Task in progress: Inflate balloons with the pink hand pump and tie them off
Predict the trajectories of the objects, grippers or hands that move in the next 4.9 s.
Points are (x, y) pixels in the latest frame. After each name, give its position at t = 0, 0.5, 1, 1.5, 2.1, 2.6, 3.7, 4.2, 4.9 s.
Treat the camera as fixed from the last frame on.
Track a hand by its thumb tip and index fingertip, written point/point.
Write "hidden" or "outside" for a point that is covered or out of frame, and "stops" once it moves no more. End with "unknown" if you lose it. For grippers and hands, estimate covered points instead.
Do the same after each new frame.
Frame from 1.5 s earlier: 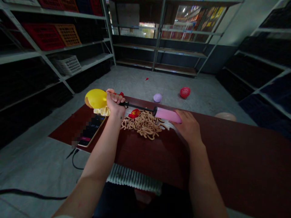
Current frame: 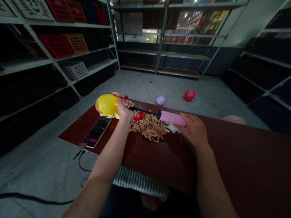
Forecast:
yellow balloon: (107, 104) (109, 104) (119, 105) (113, 104) (112, 105) (118, 105) (103, 102) (108, 100) (112, 103)
pink hand pump: (162, 116) (165, 116) (156, 117) (157, 116) (168, 116) (159, 120) (169, 117) (162, 119) (155, 117)
left hand: (120, 96)/(123, 105) (121, 93)/(125, 105) (132, 99)/(136, 109) (123, 96)/(130, 106) (123, 98)/(127, 106) (131, 99)/(136, 111) (120, 94)/(125, 106) (126, 98)/(131, 109) (127, 96)/(133, 109)
right hand: (175, 123)/(178, 114) (179, 122)/(182, 114) (166, 126)/(168, 116) (166, 125)/(171, 115) (186, 121)/(185, 113) (170, 126)/(169, 118) (183, 123)/(183, 116) (171, 125)/(173, 117) (163, 125)/(167, 116)

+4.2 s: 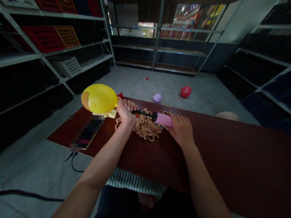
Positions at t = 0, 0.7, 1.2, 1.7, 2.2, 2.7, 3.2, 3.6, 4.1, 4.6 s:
yellow balloon: (99, 99) (103, 102) (92, 103) (94, 101) (110, 102) (97, 103) (86, 102) (95, 102) (105, 102) (98, 102)
pink hand pump: (157, 117) (151, 116) (160, 115) (159, 116) (151, 118) (153, 116) (159, 115) (155, 118) (149, 118) (161, 118)
left hand: (120, 96)/(125, 108) (120, 93)/(126, 107) (108, 90)/(114, 103) (110, 92)/(116, 105) (126, 97)/(131, 109) (115, 93)/(121, 106) (104, 91)/(110, 104) (112, 92)/(119, 107) (122, 95)/(128, 109) (115, 94)/(121, 106)
right hand: (167, 123)/(169, 115) (158, 123)/(162, 114) (172, 120)/(175, 112) (172, 120)/(174, 113) (156, 125)/(161, 117) (166, 121)/(167, 113) (175, 120)/(176, 113) (169, 122)/(170, 117) (157, 124)/(161, 117) (172, 122)/(176, 117)

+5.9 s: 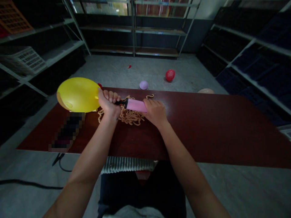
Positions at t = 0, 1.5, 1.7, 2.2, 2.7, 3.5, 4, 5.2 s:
yellow balloon: (78, 95) (81, 90) (67, 90) (54, 96) (64, 92) (63, 97) (51, 98) (67, 97)
pink hand pump: (132, 105) (135, 104) (133, 103) (142, 100) (138, 102) (136, 102) (142, 100) (133, 102)
left hand: (101, 87)/(107, 98) (104, 83)/(110, 99) (97, 83)/(103, 97) (80, 82)/(86, 96) (90, 82)/(98, 97) (92, 85)/(98, 97) (81, 85)/(85, 95) (95, 83)/(101, 98)
right hand: (142, 109)/(144, 102) (142, 109)/(145, 101) (144, 107)/(145, 99) (157, 101)/(158, 96) (151, 103)/(152, 99) (150, 103)/(150, 97) (158, 101)/(159, 96) (148, 103)/(148, 99)

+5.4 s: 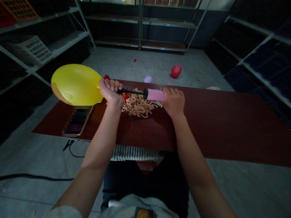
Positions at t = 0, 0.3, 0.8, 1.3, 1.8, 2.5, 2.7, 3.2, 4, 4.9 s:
yellow balloon: (77, 85) (71, 85) (80, 81) (84, 80) (73, 83) (84, 76) (90, 79) (79, 80) (75, 77) (83, 81)
pink hand pump: (147, 94) (153, 92) (144, 96) (141, 95) (150, 95) (145, 98) (144, 99) (142, 99) (146, 98) (143, 96)
left hand: (102, 73)/(107, 88) (93, 76)/(98, 85) (105, 77)/(111, 88) (110, 75)/(116, 90) (101, 75)/(108, 89) (113, 75)/(117, 90) (118, 78)/(124, 90) (109, 78)/(115, 89) (103, 74)/(110, 87) (106, 75)/(114, 88)
right hand: (161, 96)/(163, 91) (169, 95)/(170, 90) (157, 98)/(158, 95) (153, 99)/(154, 93) (165, 96)/(166, 91) (157, 102)/(158, 99) (151, 105)/(155, 102) (153, 102)/(154, 98) (158, 103)/(159, 99) (155, 99)/(155, 93)

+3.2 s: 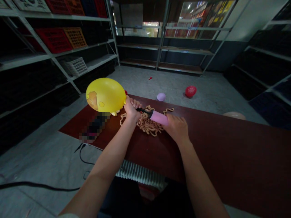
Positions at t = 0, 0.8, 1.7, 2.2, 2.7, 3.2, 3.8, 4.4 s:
yellow balloon: (106, 95) (104, 93) (109, 96) (102, 87) (151, 71) (130, 63) (72, 67) (101, 74)
pink hand pump: (155, 116) (158, 116) (155, 114) (164, 112) (171, 110) (166, 104) (157, 91) (159, 86)
left hand: (129, 95)/(132, 104) (125, 92)/(128, 103) (126, 93)/(131, 104) (124, 83)/(127, 94) (161, 81)/(161, 91) (151, 73)/(151, 85) (110, 59)/(112, 71) (127, 57)/(133, 77)
right hand: (164, 121)/(166, 117) (169, 123)/(171, 119) (167, 118)/(167, 113) (175, 118)/(178, 114) (173, 119)/(178, 115) (169, 114)/(173, 109) (169, 104)/(171, 96) (178, 91)/(176, 88)

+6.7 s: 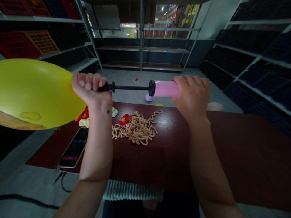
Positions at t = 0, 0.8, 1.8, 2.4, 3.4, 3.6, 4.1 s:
yellow balloon: (36, 94) (59, 93) (33, 77) (81, 90) (66, 93) (72, 83) (67, 82)
pink hand pump: (152, 88) (145, 93) (157, 91) (151, 93) (158, 98) (164, 93) (147, 97)
left hand: (79, 72)/(82, 85) (97, 72)/(106, 89) (81, 71)/(89, 84) (99, 71)/(111, 89) (100, 73)/(103, 89) (101, 73)/(104, 90) (109, 72)/(118, 92)
right hand: (174, 88)/(173, 83) (164, 94)/(161, 91) (172, 96)/(174, 88) (170, 94)/(167, 90) (172, 106)/(171, 101) (180, 99)/(178, 94) (161, 100)/(160, 99)

